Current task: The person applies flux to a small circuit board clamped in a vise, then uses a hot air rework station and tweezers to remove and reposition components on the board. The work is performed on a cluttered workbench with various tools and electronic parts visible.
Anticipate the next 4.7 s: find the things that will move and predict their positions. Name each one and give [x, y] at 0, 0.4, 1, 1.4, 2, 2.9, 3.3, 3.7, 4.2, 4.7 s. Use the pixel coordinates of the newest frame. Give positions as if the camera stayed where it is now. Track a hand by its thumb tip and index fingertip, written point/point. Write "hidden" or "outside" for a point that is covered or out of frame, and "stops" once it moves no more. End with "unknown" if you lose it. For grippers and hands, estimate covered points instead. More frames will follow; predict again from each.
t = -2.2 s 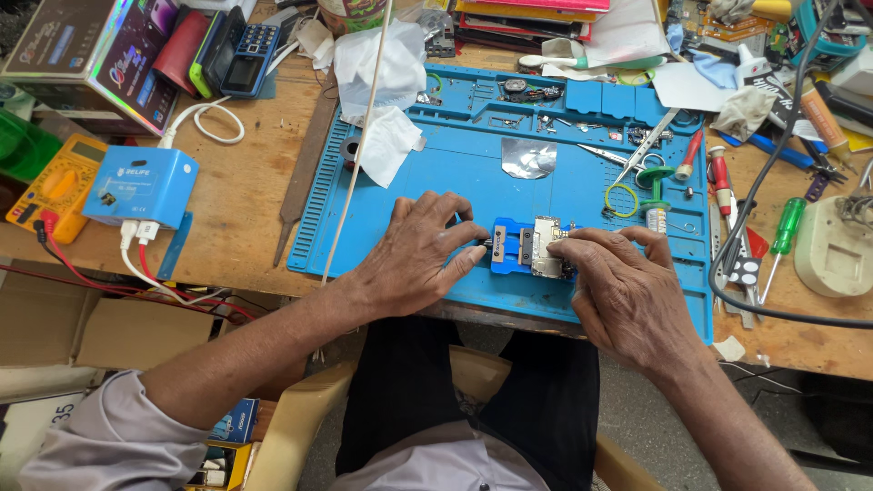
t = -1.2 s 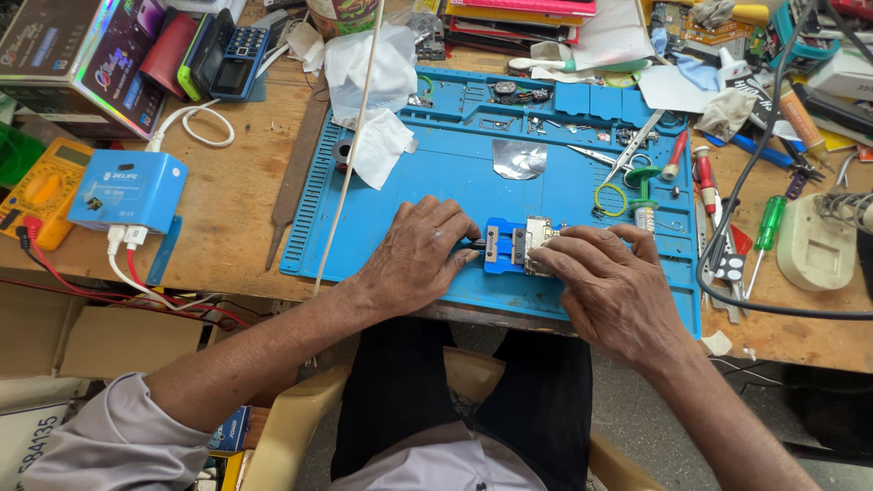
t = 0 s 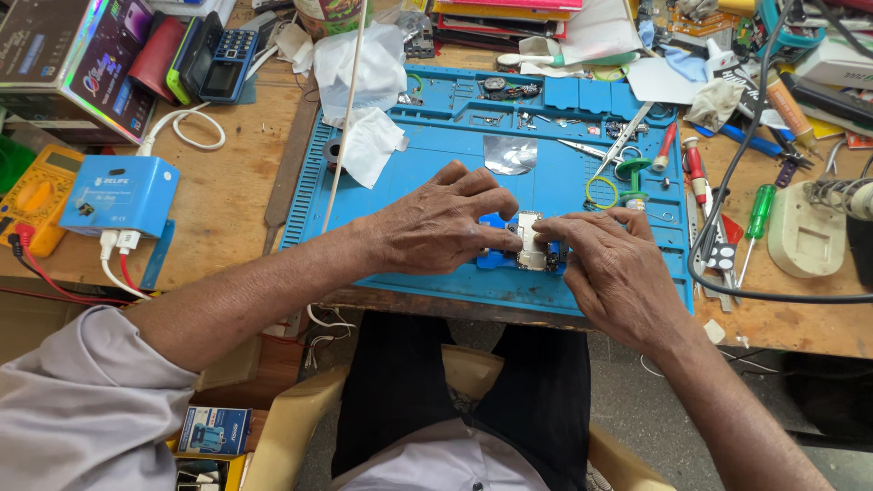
blue circuit board vise: [518, 245] [519, 248] [518, 246] [516, 248] [516, 247] [516, 242] [521, 241] [519, 243] [512, 237] [534, 238]
left hand: [488, 253]/[517, 256] [493, 250]/[520, 255] [479, 237]/[512, 233] [478, 215]/[495, 205] [469, 253]/[459, 243] [469, 246]/[464, 234] [471, 250]/[463, 237] [468, 247]/[464, 237] [457, 248]/[451, 234] [408, 292]/[410, 256]
right hand: [574, 263]/[543, 229] [575, 263]/[545, 229] [578, 267]/[546, 232] [576, 268]/[545, 233] [569, 273]/[541, 235] [568, 270]/[537, 247] [605, 268]/[585, 215] [556, 291]/[582, 201] [548, 279]/[567, 187] outside

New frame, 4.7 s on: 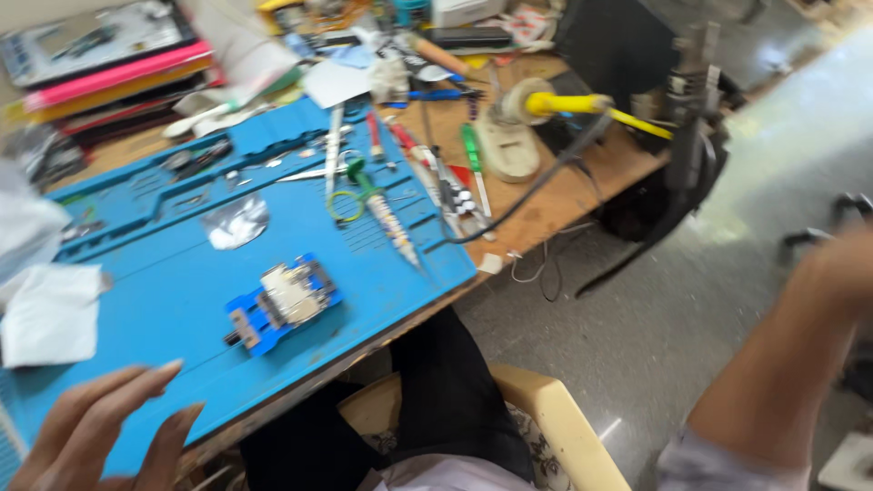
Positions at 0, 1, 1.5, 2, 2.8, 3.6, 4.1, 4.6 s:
black hot air gun: [693, 116] [694, 127] [542, 337] [508, 331] [454, 321] [590, 320] [408, 235] [382, 217]
left hand: [193, 412]/[170, 375] [227, 423]/[191, 393] [497, 451]/[482, 341] [494, 295]/[477, 271] [502, 342]/[496, 296] [386, 339]/[342, 255] [344, 331]/[292, 257] [340, 323]/[289, 255]
right hand: [752, 130]/[824, 93] [679, 170]/[688, 155] [569, 371]/[540, 337] [836, 171]/[820, 161] outside/[846, 283] [642, 300]/[609, 261] [351, 238]/[391, 191] [308, 211]/[356, 181]

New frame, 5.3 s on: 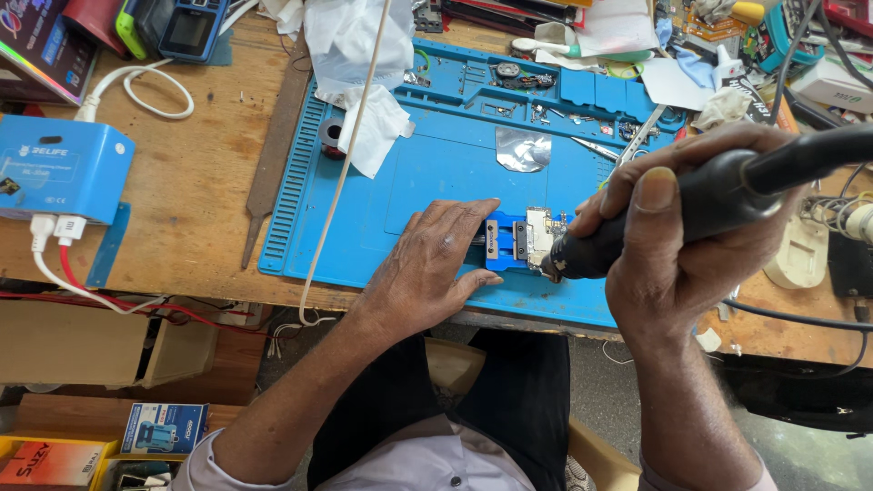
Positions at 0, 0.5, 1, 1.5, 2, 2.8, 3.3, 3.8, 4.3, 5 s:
black hot air gun: [662, 218] [679, 223] [661, 218] [657, 217] [639, 208] [649, 195] [672, 197] [685, 197] [695, 216] [692, 216]
left hand: [498, 286]/[493, 203] [499, 287]/[494, 203] [501, 286]/[497, 201] [500, 286]/[492, 204] [499, 287]/[491, 202] [502, 288]/[494, 201] [504, 301]/[517, 224] [506, 290]/[506, 213] stops
right hand: [659, 190]/[695, 175] [662, 190]/[700, 174] [649, 187]/[690, 171] [637, 183]/[684, 167] [627, 172]/[670, 162] [638, 143]/[680, 141] [666, 147]/[712, 135] [682, 151]/[730, 139] [687, 166]/[729, 161] [683, 175]/[726, 166]

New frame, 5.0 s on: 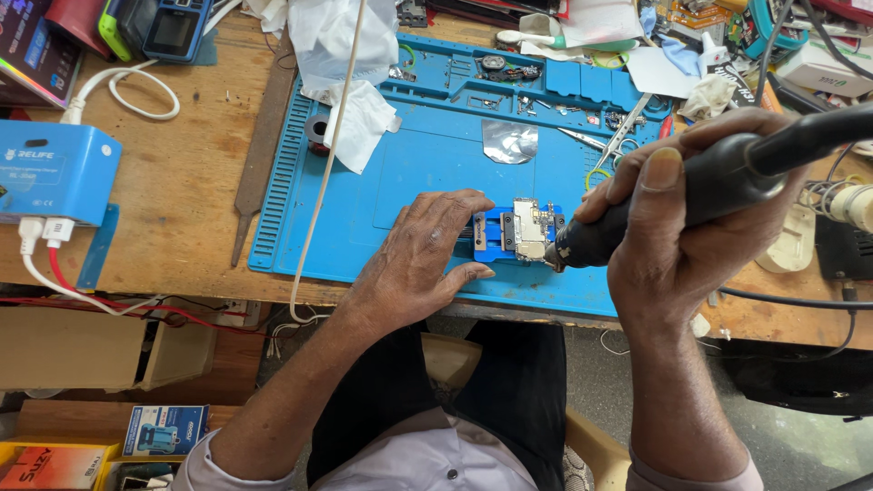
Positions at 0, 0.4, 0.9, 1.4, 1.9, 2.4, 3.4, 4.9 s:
black hot air gun: [666, 202] [650, 224] [681, 288] [664, 280] [665, 273] [652, 265] [642, 252] [546, 158]
right hand: [655, 161]/[697, 151] [643, 182]/[682, 174] [709, 268]/[697, 243] [698, 269]/[666, 243] [694, 257]/[671, 238] [678, 248]/[705, 220] [671, 227]/[695, 201] [538, 123]/[581, 89]

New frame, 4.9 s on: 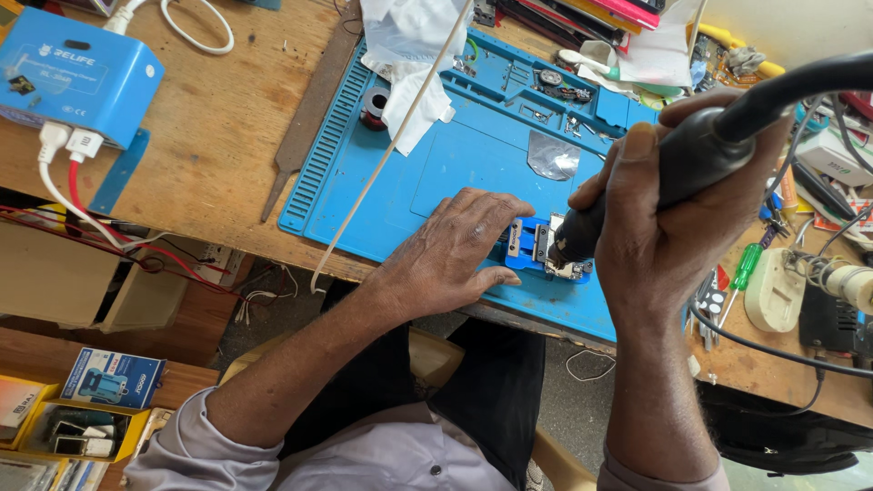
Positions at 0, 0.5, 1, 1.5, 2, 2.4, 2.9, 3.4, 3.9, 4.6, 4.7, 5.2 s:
black hot air gun: [644, 184] [754, 228] outside outside [796, 365] [777, 364] [774, 362] [775, 363] [788, 349] [746, 278] [758, 276] [772, 279]
metal tweezers: [660, 174] [660, 174] [660, 174] [668, 164] [554, 138] [517, 215] [528, 220] [529, 223] [525, 221] [521, 214] stops
left hand: [516, 286]/[530, 213] [510, 289]/[549, 238] [619, 215]/[629, 217] [639, 170]/[639, 165] [583, 187]/[570, 175] [559, 254]/[556, 243] [561, 259]/[561, 249] [562, 259]/[561, 250] [557, 259]/[558, 251] [555, 254]/[551, 244] stops
right hand: [647, 149]/[700, 126] [797, 179]/[797, 183] outside outside [846, 346]/[830, 346] [849, 338]/[832, 341] [851, 342]/[836, 343] [848, 342]/[837, 342] outside/[867, 319] [792, 247]/[812, 240] [809, 243]/[816, 235] [824, 252]/[831, 229]

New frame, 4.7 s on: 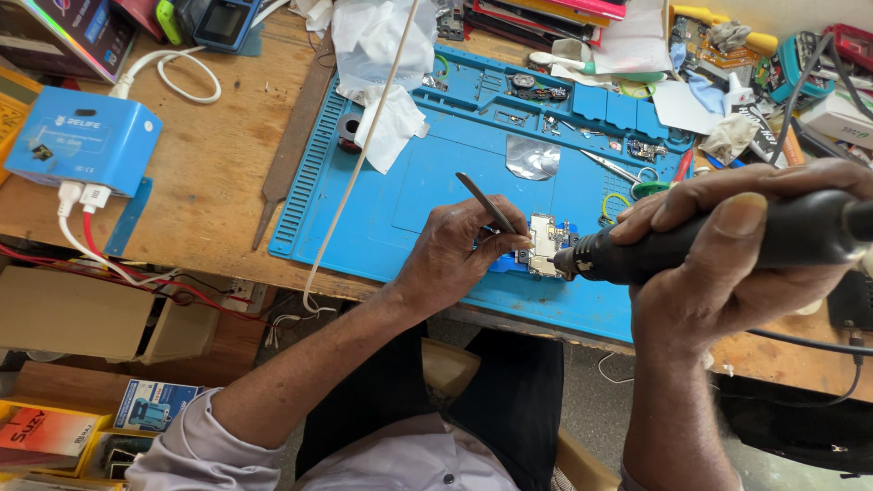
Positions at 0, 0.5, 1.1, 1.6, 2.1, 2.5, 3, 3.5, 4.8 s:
black hot air gun: [703, 243] [715, 244] [660, 228] [650, 217] [642, 220] [641, 223] [646, 227] [651, 231] [841, 313]
metal tweezers: [491, 209] [490, 211] [487, 205] [487, 205] [487, 204] [487, 204] [487, 205] [473, 198] [512, 236]
right hand: [738, 203]/[758, 195] [752, 210]/[770, 188] [681, 184]/[705, 185] [666, 173]/[696, 175] [656, 177]/[683, 176] [655, 181]/[679, 179] [656, 183]/[681, 182] [660, 191]/[684, 187] outside

